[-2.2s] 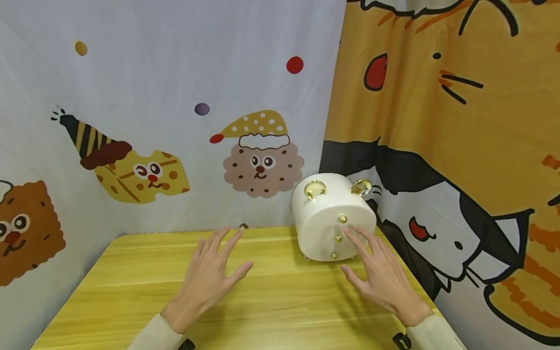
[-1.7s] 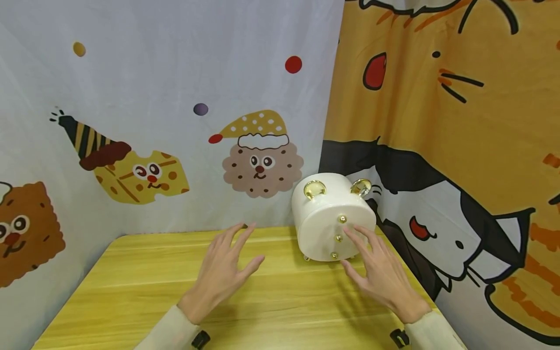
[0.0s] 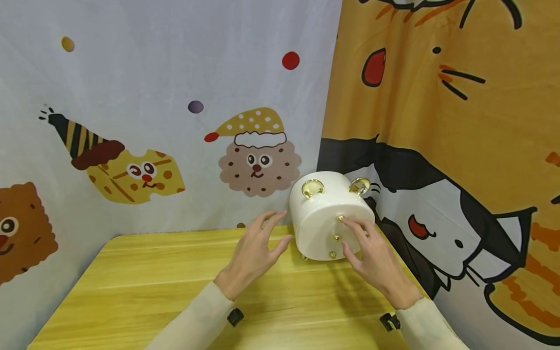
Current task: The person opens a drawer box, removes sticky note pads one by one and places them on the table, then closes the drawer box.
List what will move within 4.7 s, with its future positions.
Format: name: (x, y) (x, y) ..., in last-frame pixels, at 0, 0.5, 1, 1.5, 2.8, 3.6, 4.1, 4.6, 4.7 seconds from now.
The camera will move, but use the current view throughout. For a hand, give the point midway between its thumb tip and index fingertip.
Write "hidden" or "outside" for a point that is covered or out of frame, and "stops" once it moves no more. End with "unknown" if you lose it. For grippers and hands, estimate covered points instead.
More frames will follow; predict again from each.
left hand: (289, 226) (297, 223) (305, 219) (312, 215) (316, 213) (313, 212) stops
right hand: (346, 233) (346, 228) (346, 225) (345, 224) (342, 222) stops

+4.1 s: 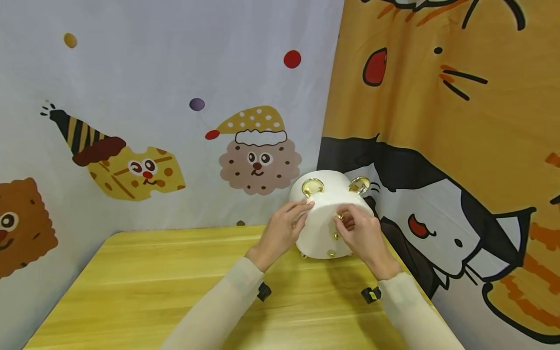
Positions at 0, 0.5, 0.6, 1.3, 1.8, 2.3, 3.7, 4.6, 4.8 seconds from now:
white drawer with gold knob: (336, 212) (335, 212) (336, 212) (337, 212) (336, 214) (337, 216) (342, 223) stops
right hand: (339, 218) (339, 218) (340, 218) (340, 219) (342, 224) (343, 226) (349, 239) (352, 247) (352, 249)

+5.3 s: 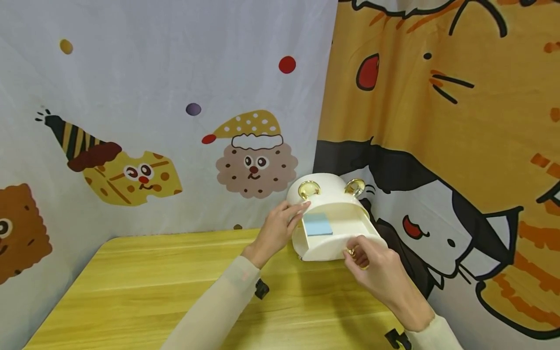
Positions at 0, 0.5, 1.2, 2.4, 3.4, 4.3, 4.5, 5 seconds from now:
right hand: (351, 254) (353, 260) (354, 266) (362, 256) (361, 217) (338, 207) (334, 209) (328, 216)

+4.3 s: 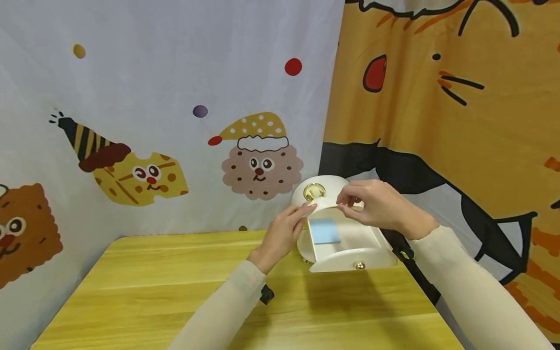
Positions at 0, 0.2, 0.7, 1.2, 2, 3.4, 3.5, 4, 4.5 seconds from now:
right hand: (343, 209) (339, 211) (333, 218) (331, 230) (336, 240) (326, 246) stops

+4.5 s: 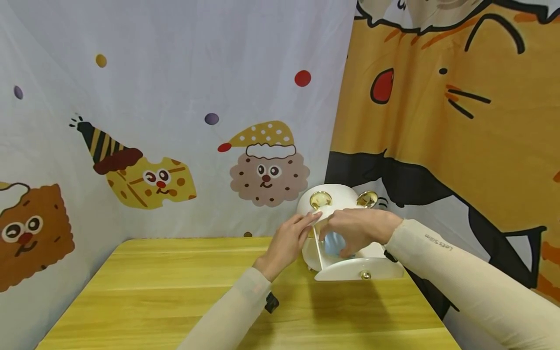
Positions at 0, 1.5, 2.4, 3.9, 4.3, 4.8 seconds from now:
blue sticky note pad: (334, 242) (336, 232) (332, 230) (313, 294) (310, 312) (309, 320)
right hand: (332, 252) (335, 237) (336, 239) (308, 306) (304, 321) (305, 332)

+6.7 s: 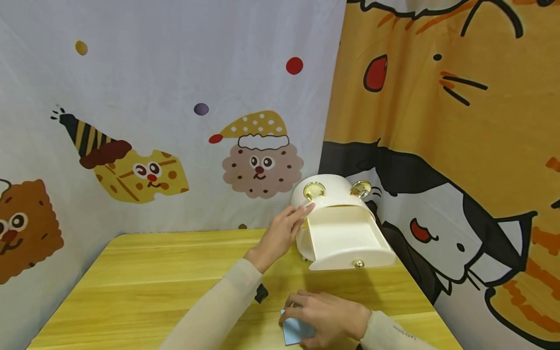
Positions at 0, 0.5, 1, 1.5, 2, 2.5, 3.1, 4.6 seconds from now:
white drawer with gold knob: (347, 237) (347, 237) (347, 237) (347, 237) (347, 237) (347, 237) (347, 237) (341, 227)
right hand: (291, 337) (291, 338) (289, 342) (292, 324) (306, 296) (331, 276) (355, 272) (353, 248)

